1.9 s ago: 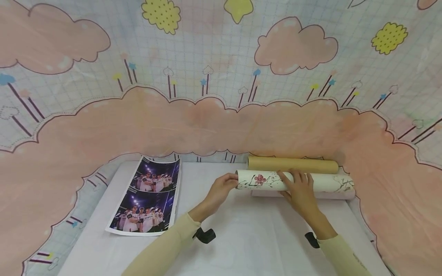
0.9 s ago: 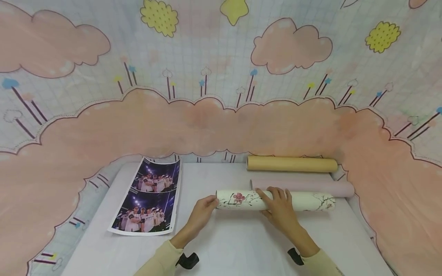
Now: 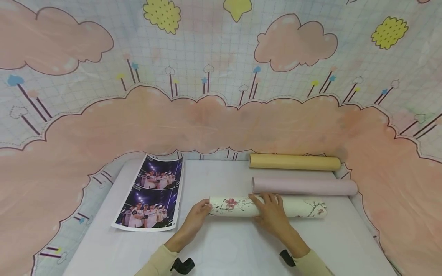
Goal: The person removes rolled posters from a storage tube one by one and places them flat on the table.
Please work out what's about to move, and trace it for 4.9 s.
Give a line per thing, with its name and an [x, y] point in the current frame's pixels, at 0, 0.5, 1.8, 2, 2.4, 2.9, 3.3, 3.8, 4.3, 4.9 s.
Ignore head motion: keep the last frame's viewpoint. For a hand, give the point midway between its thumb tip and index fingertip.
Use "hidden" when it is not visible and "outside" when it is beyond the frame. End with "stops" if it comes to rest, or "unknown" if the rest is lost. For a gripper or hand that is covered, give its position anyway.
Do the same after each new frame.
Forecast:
white floral poster tube: [268, 207] [266, 208] [268, 207] [269, 207] [272, 206] [279, 206] [283, 206] [288, 206] [291, 206] [294, 206]
left hand: [209, 203] [207, 204] [195, 203] [192, 202] [188, 201] [184, 199] [179, 197] [171, 194] [162, 193] [155, 193]
right hand: [246, 207] [236, 207] [239, 207] [241, 207] [243, 206] [249, 205] [254, 205] [259, 205] [262, 205] [265, 205]

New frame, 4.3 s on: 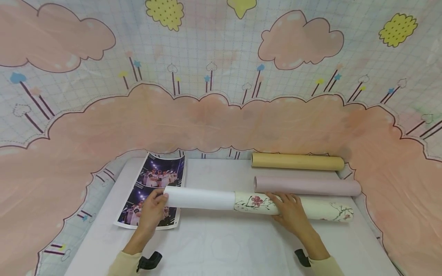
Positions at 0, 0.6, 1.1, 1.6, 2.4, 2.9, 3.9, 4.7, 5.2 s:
white floral poster tube: [294, 206] [297, 206] [300, 207] [308, 209] [317, 206] [311, 195] [309, 185] stops
pink poster tube: [308, 185] [308, 185] [308, 185] [308, 185] [308, 185] [306, 179] [305, 171] stops
poster of players raising a trophy: [202, 199] [201, 199] [198, 199] [190, 191] [190, 191] [191, 192] [192, 194] [223, 193] [232, 197]
left hand: [164, 192] [157, 192] [152, 191] [139, 192] [138, 192] [138, 193] [140, 196] [174, 189] [181, 190]
right hand: [264, 205] [267, 205] [270, 205] [277, 205] [286, 203] [284, 194] [278, 184] [249, 191] [242, 201]

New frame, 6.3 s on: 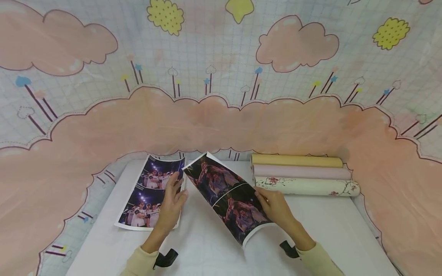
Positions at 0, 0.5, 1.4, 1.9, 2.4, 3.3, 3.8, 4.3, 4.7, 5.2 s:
poster of players raising a trophy: [227, 195] [225, 191] [227, 198] [227, 199] [228, 200] [226, 202] [221, 197] [217, 191] [215, 191] [212, 191]
left hand: [178, 181] [196, 193] [196, 194] [195, 195] [195, 195] [193, 197] [188, 191] [186, 185] stops
right hand: [250, 191] [247, 190] [245, 196] [247, 196] [249, 195] [251, 196] [245, 191] [238, 186] [233, 185] [230, 183]

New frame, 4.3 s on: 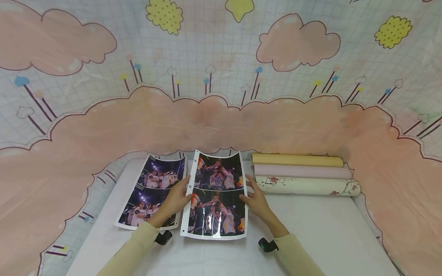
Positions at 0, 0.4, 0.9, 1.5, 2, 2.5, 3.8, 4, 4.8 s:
left hand: [186, 185] [186, 184] [185, 183] [183, 180] [183, 182] [195, 186] [237, 155] [238, 155] [250, 158]
right hand: [238, 186] [233, 184] [231, 183] [231, 182] [237, 188] [253, 193] [283, 161] [280, 160] [276, 162]

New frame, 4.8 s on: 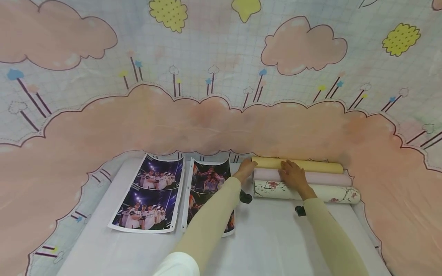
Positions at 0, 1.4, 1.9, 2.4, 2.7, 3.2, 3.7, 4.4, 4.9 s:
yellow poster tube: [298, 166] [305, 161] [308, 160] [307, 159] [307, 160] [306, 162] [302, 174] [293, 194] [279, 206]
left hand: [250, 161] [261, 147] [267, 144] [261, 145] [257, 146] [247, 156] [238, 170] [224, 190] [214, 200]
right hand: [276, 166] [287, 160] [291, 157] [289, 156] [287, 157] [283, 161] [277, 174] [267, 194] [256, 205]

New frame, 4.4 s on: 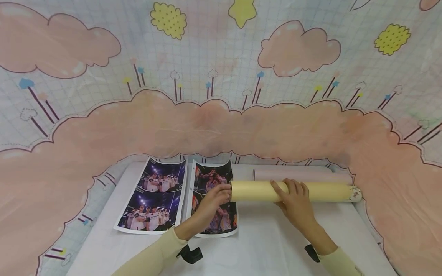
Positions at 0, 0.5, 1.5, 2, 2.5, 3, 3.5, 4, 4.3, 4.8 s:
yellow poster tube: [292, 192] [279, 204] [270, 206] [268, 206] [267, 206] [268, 206] [268, 207] [269, 207] [272, 208] [278, 208]
left hand: [226, 189] [216, 199] [210, 198] [208, 194] [207, 195] [203, 194] [194, 191] [187, 190] [184, 190] [179, 189]
right hand: [268, 193] [257, 204] [248, 205] [243, 203] [237, 201] [237, 201] [238, 202] [239, 202] [241, 203] [246, 203]

